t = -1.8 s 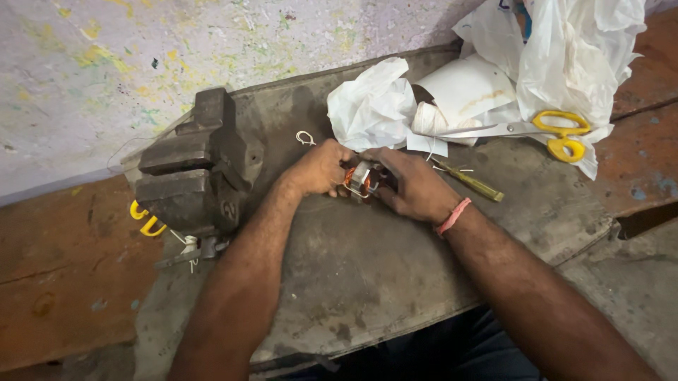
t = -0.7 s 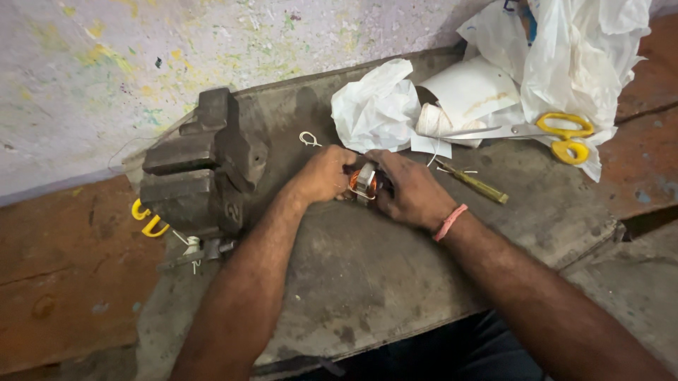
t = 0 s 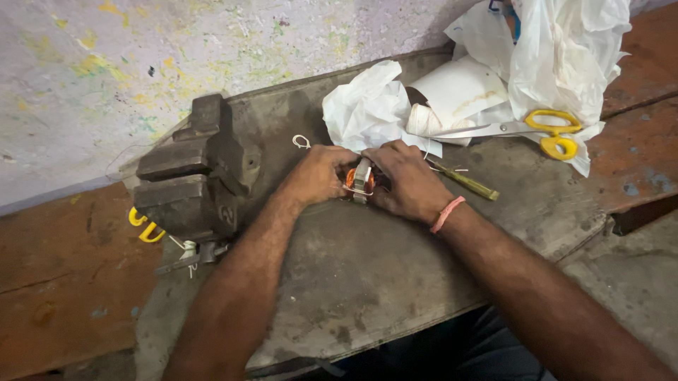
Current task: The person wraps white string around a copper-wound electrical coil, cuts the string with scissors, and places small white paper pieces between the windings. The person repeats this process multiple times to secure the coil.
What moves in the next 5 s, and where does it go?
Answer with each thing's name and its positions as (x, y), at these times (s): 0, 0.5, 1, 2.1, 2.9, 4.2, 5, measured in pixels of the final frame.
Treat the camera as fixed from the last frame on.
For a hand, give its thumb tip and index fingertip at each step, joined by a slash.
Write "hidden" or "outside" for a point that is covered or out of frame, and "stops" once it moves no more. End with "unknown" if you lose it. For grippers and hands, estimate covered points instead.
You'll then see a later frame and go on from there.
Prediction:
copper-wound coil: (360, 179) (363, 176) (358, 166) stops
large yellow-handled scissors: (521, 129) (521, 129) (521, 129) (521, 129) (531, 134) (468, 199) (466, 201)
white string: (426, 155) (410, 178) (394, 202) (365, 187) (377, 194) stops
left hand: (350, 191)/(360, 161) (347, 202)/(346, 141) (347, 170)/(336, 126) (355, 162)/(353, 140) (359, 160)/(355, 130) (358, 162)/(358, 139) (355, 161)/(354, 138)
right hand: (375, 194)/(365, 151) (375, 190)/(374, 146) (388, 173)/(384, 157) (381, 187)/(370, 169) (489, 151)/(473, 121) (395, 178)/(403, 174) (398, 179)/(403, 172)

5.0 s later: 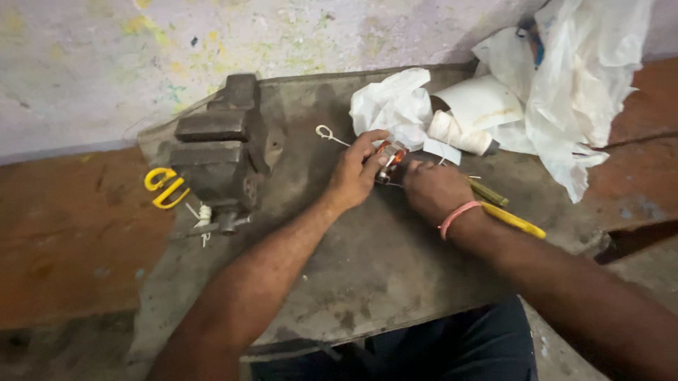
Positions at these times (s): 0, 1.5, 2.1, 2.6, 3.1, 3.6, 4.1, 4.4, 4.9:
copper-wound coil: (389, 162) (393, 161) (392, 164) (389, 163) (389, 165) (380, 164) (406, 178) (406, 162) (379, 169)
large yellow-handled scissors: (482, 206) (554, 155) stops
left hand: (383, 158)/(386, 136) (389, 160)/(389, 138) (390, 161)/(390, 141) (384, 164)/(374, 129) (382, 167)/(386, 147) (373, 158)/(365, 119) (395, 177)/(393, 125) (396, 184)/(392, 123) (368, 158)/(365, 119)
right hand: (419, 180)/(424, 175) (410, 194)/(403, 171) (410, 195)/(396, 174) (414, 184)/(407, 167) (407, 189)/(404, 174) (414, 168)/(415, 157) (413, 176)/(409, 158) (412, 165)/(415, 154) (414, 162)/(422, 146)

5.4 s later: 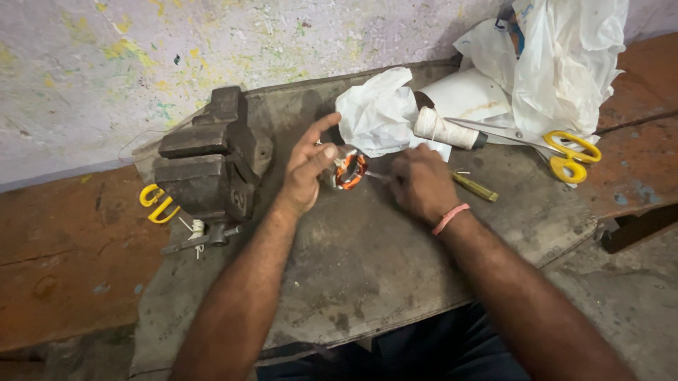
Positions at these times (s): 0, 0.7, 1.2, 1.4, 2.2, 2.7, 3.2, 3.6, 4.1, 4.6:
copper-wound coil: (347, 169) (336, 178) stops
large yellow-handled scissors: (535, 144) (535, 144) (535, 144) (535, 144) (528, 132) (533, 127) (438, 162) (388, 158) (382, 158) (380, 155)
white paper strip: (434, 149) (415, 146) (363, 160) (365, 158) (328, 126) (363, 89) (357, 69) (361, 82) stops
white string: (381, 177) (359, 155) stops
left hand: (330, 152)/(337, 120) (338, 144)/(326, 130) (358, 166)/(348, 152) (363, 168)/(362, 147) (309, 139)/(308, 117) (348, 99)/(346, 78) (344, 81)/(340, 64) (347, 92)/(343, 80) stops
right hand: (391, 181)/(397, 176) (414, 160)/(418, 137) (389, 162)/(383, 152) (375, 185)/(373, 176) (564, 165)/(572, 147) (559, 147)/(564, 125) (441, 209)/(434, 153) (402, 197)/(386, 157) (394, 203)/(381, 148) (393, 205)/(380, 149)

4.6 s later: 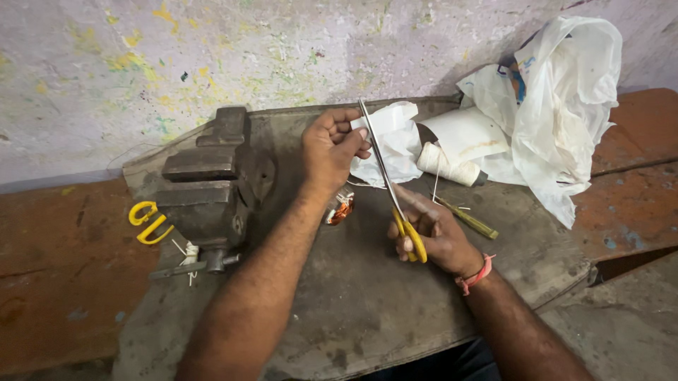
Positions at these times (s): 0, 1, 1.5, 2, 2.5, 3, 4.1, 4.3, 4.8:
large yellow-handled scissors: (392, 194) (392, 194) (392, 194) (408, 188) (389, 196) (390, 197) (423, 180) (466, 149) (481, 149)
white paper strip: (375, 123) (374, 122) (373, 121) (388, 195) stops
small white paper piece: hidden hidden hidden (357, 125) (351, 127) (352, 125) (358, 127) (363, 132) (371, 146)
left hand: (361, 131)/(358, 116) (363, 131)/(360, 116) (363, 131)/(361, 116) (355, 128)/(362, 109) (352, 126)/(351, 115) (353, 127)/(351, 119) (359, 129)/(353, 120) (370, 133)/(367, 120) (372, 149)/(375, 143)
right hand: (404, 245)/(392, 187) (404, 248)/(392, 187) (403, 248)/(393, 188) (423, 237)/(404, 181) (404, 251)/(392, 192) (400, 251)/(392, 192) (419, 221)/(423, 182) (478, 183)/(480, 170) (473, 168)/(472, 159)

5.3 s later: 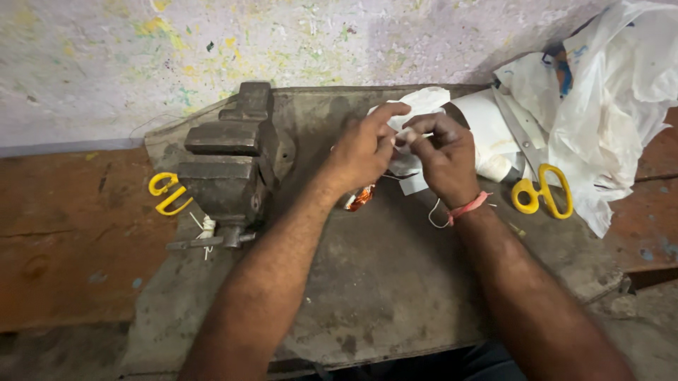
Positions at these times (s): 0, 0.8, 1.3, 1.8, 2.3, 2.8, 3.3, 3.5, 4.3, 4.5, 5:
copper-wound coil: (359, 197) (362, 199) (373, 189) (373, 188) (371, 188) (373, 189) (373, 189) (372, 187) (371, 178) stops
small white paper piece: (404, 135) (395, 175) (388, 188) (381, 201) (373, 200) (368, 206) (367, 207) (368, 206) (365, 198) stops
left hand: (390, 136)/(406, 109) (367, 189)/(348, 147) (362, 170)/(356, 137) (366, 172)/(363, 147) (365, 170)/(366, 149) (367, 172)/(374, 163) (369, 187)/(377, 163) (360, 199)/(372, 160) (363, 184)/(367, 150) stops
right hand: (408, 134)/(408, 132) (401, 178)/(399, 172) (412, 169)/(409, 166) (386, 201)/(383, 197) (385, 202)/(381, 199) (380, 213)/(375, 208) (381, 213)/(368, 204) (381, 212)/(372, 206) (384, 212)/(371, 203) (382, 212)/(373, 205) (378, 223)/(375, 213)

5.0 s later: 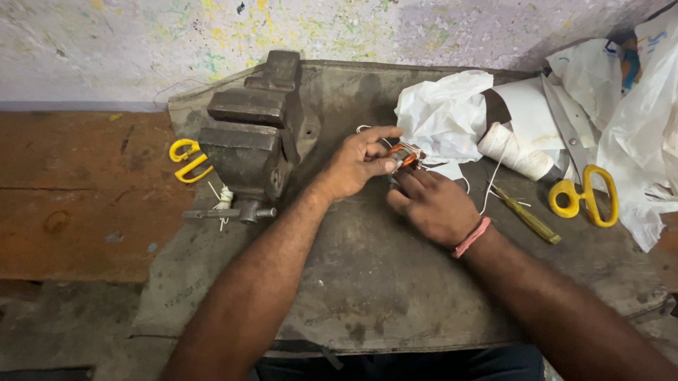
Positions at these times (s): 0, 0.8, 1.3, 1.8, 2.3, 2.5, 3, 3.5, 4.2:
copper-wound coil: (404, 160) (403, 163) (404, 164) (402, 166) (399, 167) (401, 165) (403, 167) (404, 176) (405, 178)
small white paper piece: (393, 180) (391, 183) (394, 185) (392, 184) (391, 183) (393, 182) (396, 184) (400, 193) hidden
left hand: (393, 166)/(400, 133) (394, 173)/(403, 136) (393, 174)/(404, 138) (391, 172)/(400, 138) (382, 174)/(394, 142) (385, 173)/(395, 129) (388, 173)/(399, 125) (385, 192)/(392, 154) (382, 173)/(389, 178)
right hand: (403, 208)/(401, 197) (409, 204)/(397, 190) (405, 192)/(402, 187) (404, 190)/(400, 184) (403, 200)/(401, 186) (404, 197)/(405, 183) (406, 199)/(408, 186) (418, 182)/(419, 163) (428, 179)/(422, 150)

